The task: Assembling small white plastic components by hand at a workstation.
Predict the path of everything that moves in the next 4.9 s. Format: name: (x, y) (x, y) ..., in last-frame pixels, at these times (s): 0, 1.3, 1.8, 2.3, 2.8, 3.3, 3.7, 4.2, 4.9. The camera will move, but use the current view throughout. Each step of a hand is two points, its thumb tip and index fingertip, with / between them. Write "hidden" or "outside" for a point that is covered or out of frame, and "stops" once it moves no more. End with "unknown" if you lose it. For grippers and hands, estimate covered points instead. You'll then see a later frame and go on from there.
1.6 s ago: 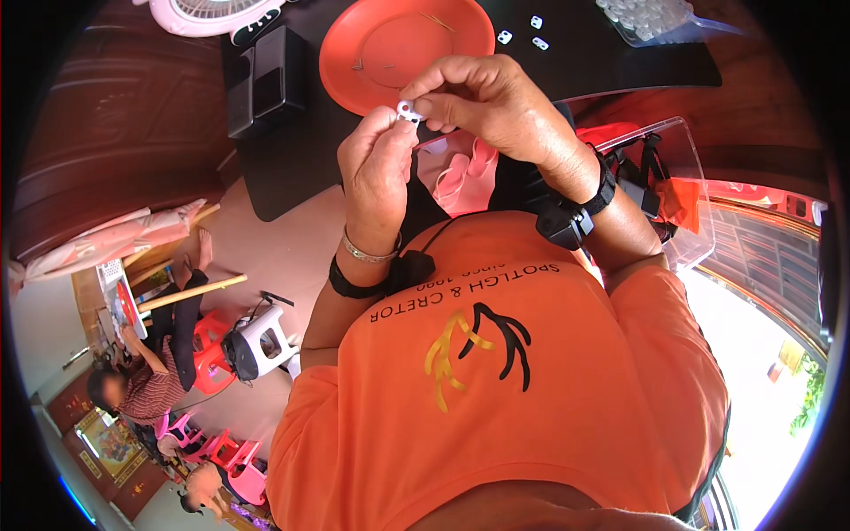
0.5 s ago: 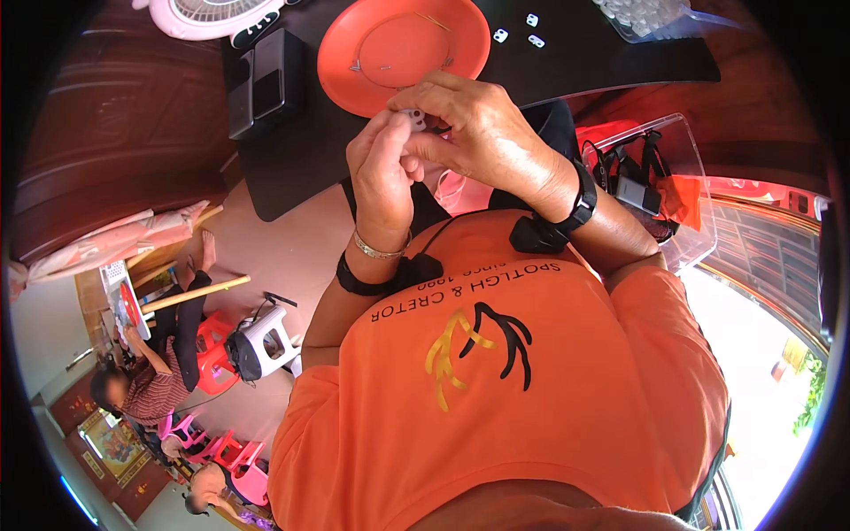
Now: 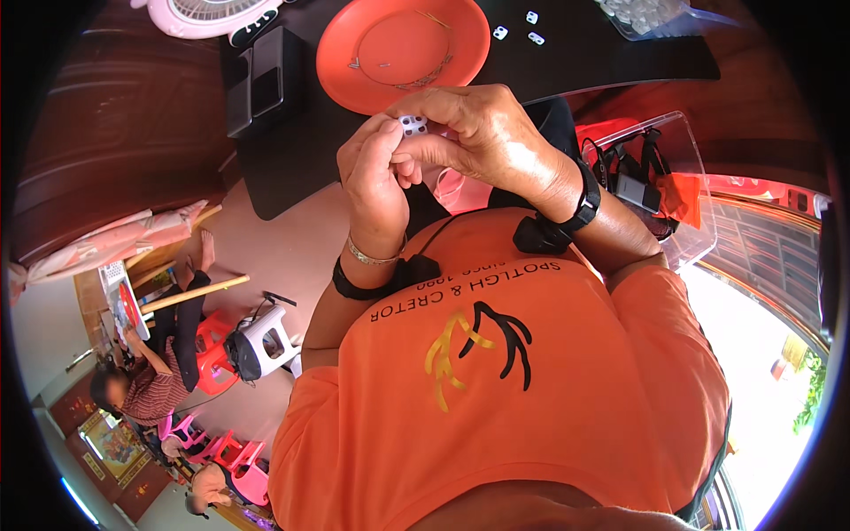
white plastic piece with holes: (501, 33) (501, 33) (501, 33) (506, 29) (422, 97) (383, 123) (356, 142) (354, 134) (382, 127)
left hand: (386, 122)/(414, 135) (348, 131)/(380, 146) (344, 141)/(368, 152) (365, 132)/(391, 146) (395, 124)/(424, 141) (378, 137)/(393, 146) (356, 142)/(364, 155) (359, 135)/(365, 150) (378, 128)/(391, 147)

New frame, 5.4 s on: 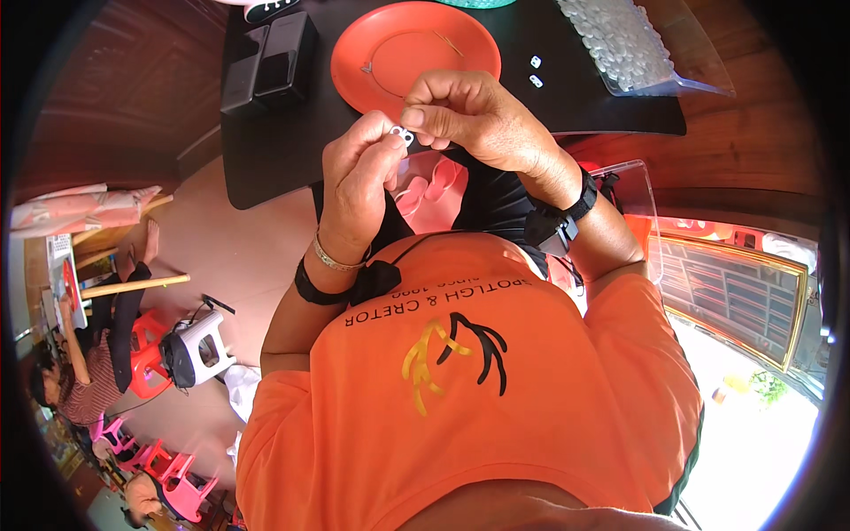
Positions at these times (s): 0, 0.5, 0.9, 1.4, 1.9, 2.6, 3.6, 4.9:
white plastic piece with holes: (402, 135) (408, 140) (366, 113) (368, 121) (375, 119) (418, 122) (408, 129) (420, 137)
white plastic piece with wheel: hidden hidden hidden hidden outside (445, 97) (424, 113) (422, 124)
thin metal pin: (402, 125) (381, 112) (368, 103) (371, 113) (378, 108) (422, 110) (411, 117) hidden
left hand: (396, 134)/(391, 161) (395, 137)/(395, 159) (357, 116)/(363, 133) (363, 123)/(365, 138) (365, 118)/(368, 140) (404, 121)/(417, 139) (397, 126)/(412, 143) (414, 134)/(408, 159)
right hand: (406, 121)/(408, 129) (407, 126)/(415, 130) outside outside outside (443, 104)/(413, 88) (441, 113)/(430, 107) (435, 133)/(428, 123)

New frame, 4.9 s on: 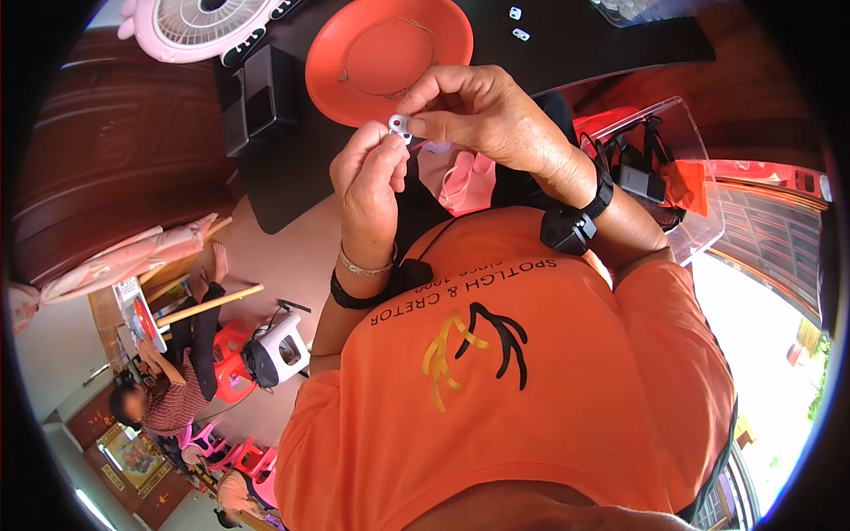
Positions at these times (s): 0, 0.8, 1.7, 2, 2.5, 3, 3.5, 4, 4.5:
white plastic piece with holes: (402, 137) (409, 142) (406, 152) (396, 151) (388, 147) (403, 156) (406, 155) (411, 153) (414, 100)
white plastic piece with wheel: (398, 123) (407, 129) (404, 141) (392, 140) (388, 139) (400, 142) (405, 146) (409, 148) (413, 93)
left hand: (394, 135)/(397, 162) (389, 127)/(411, 139) (377, 144)/(388, 168) (368, 145)/(385, 164) (367, 142)/(388, 155) (378, 143)/(395, 141) (383, 148)/(397, 154) (383, 148)/(391, 180) (378, 148)/(395, 172)
right hand: (414, 129)/(404, 121) (409, 157)/(400, 125) (405, 168)/(395, 140) (398, 172)/(391, 139) (397, 170)/(384, 134) (398, 175)/(388, 134) (400, 175)/(395, 146) (405, 180)/(404, 156) (424, 104)/(417, 73)

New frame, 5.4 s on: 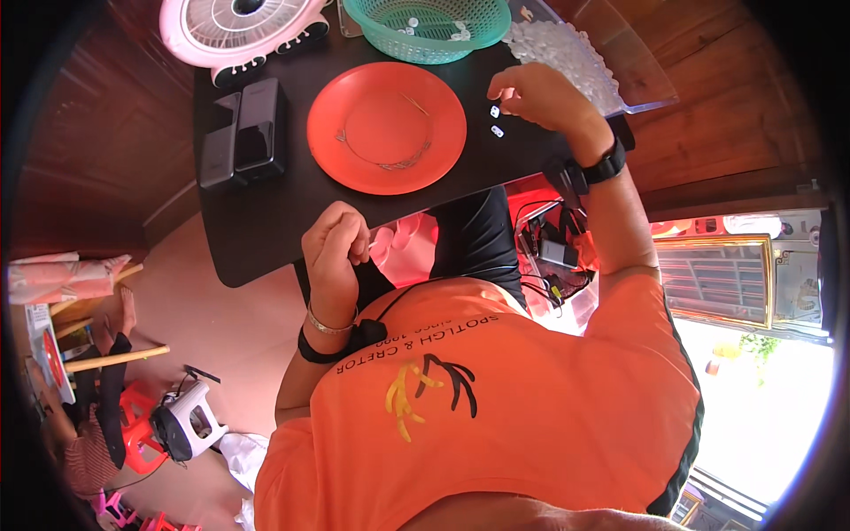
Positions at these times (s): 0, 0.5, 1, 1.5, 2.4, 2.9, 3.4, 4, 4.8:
white plastic piece with holes: (495, 112) (496, 111) (444, 148) (360, 218) (317, 212) (320, 208) (367, 192) (393, 205) (400, 217)
thin metal pin: hidden hidden hidden hidden hidden hidden (383, 152) (402, 196) (408, 213)
left hand: (349, 217)/(356, 240) (365, 217)/(374, 242) (392, 197)/(416, 217) (354, 211)/(366, 223) (313, 206)/(323, 219) (315, 203)/(326, 217) (359, 190)/(368, 206) (381, 200)/(385, 218) (389, 213)/(390, 232)
right hand: (503, 102)/(498, 93) (497, 105)/(501, 98) (419, 217)/(415, 208) (380, 218)/(369, 203) (352, 120)/(351, 113) (350, 117)/(360, 108) (387, 139)/(395, 152) (408, 189)/(398, 172) (415, 208)/(404, 193)

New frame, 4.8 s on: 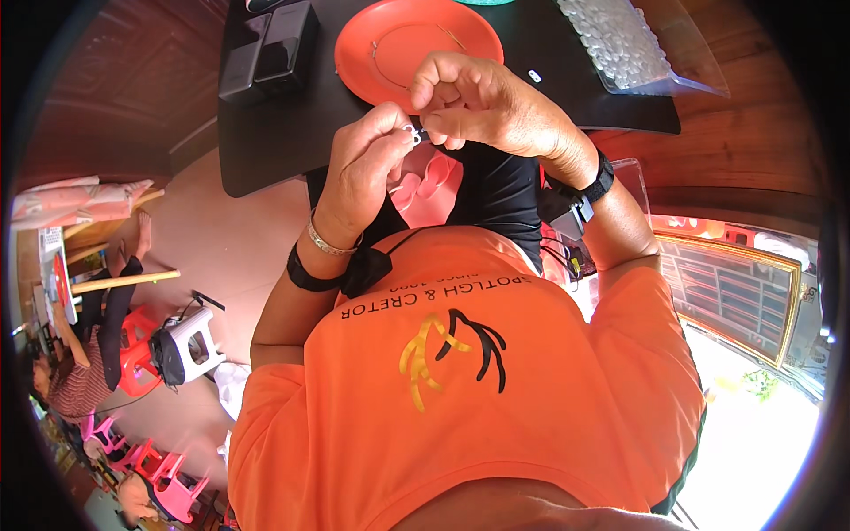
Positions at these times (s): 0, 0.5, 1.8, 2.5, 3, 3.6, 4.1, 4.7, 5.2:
white plastic piece with holes: (413, 134) (415, 139) (386, 110) (400, 116) (371, 101) (373, 109) (371, 104) (366, 106) (423, 70)
white plastic piece with wheel: hidden hidden hidden hidden hidden hidden hidden outside (441, 63)
thin metal pin: (421, 130) (416, 128) (390, 104) (382, 98) (377, 94) (380, 105) (379, 97) (374, 100) (434, 64)
left hand: (402, 130)/(401, 152) (411, 135)/(407, 157) (378, 108)/(378, 128) (392, 112)/(391, 133) (362, 100)/(367, 111) (367, 107)/(373, 122) (366, 102)/(371, 116) (360, 106)/(369, 117) (411, 65)/(427, 78)
right hand: (429, 126)/(419, 109) (423, 132)/(416, 118) (401, 98)/(406, 96) (407, 108)/(414, 111) outside outside outside outside (456, 67)/(445, 53)

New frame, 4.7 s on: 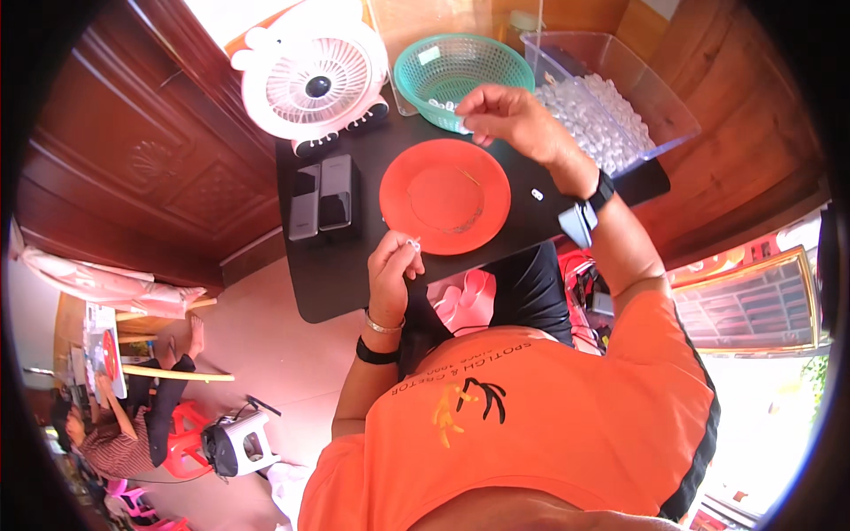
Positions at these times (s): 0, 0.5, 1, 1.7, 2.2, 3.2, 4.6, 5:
white plastic piece with holes: (413, 244) (455, 223) (459, 229) (445, 216) (451, 226) (453, 240) (442, 240) (444, 239)
white plastic piece with wheel: (464, 125) (467, 215) (476, 224) (452, 204) (459, 213) (464, 228) (449, 227) (443, 232)
thin metal pin: (418, 239) (462, 217) hidden hidden hidden hidden hidden hidden
left hand: (409, 245)/(416, 254) (447, 221)/(459, 228) (444, 224)/(459, 234) (431, 212)/(444, 224) (438, 223)/(450, 235) (440, 240)/(451, 250) (436, 241)/(444, 252) (439, 242)/(445, 254)
right hand: (469, 122)/(461, 114) (478, 216)/(468, 206) (486, 232)/(475, 225) (462, 209)/(455, 208) (469, 210)/(457, 206) (468, 231)/(465, 227) (458, 226)/(450, 222) (454, 233)/(447, 231)

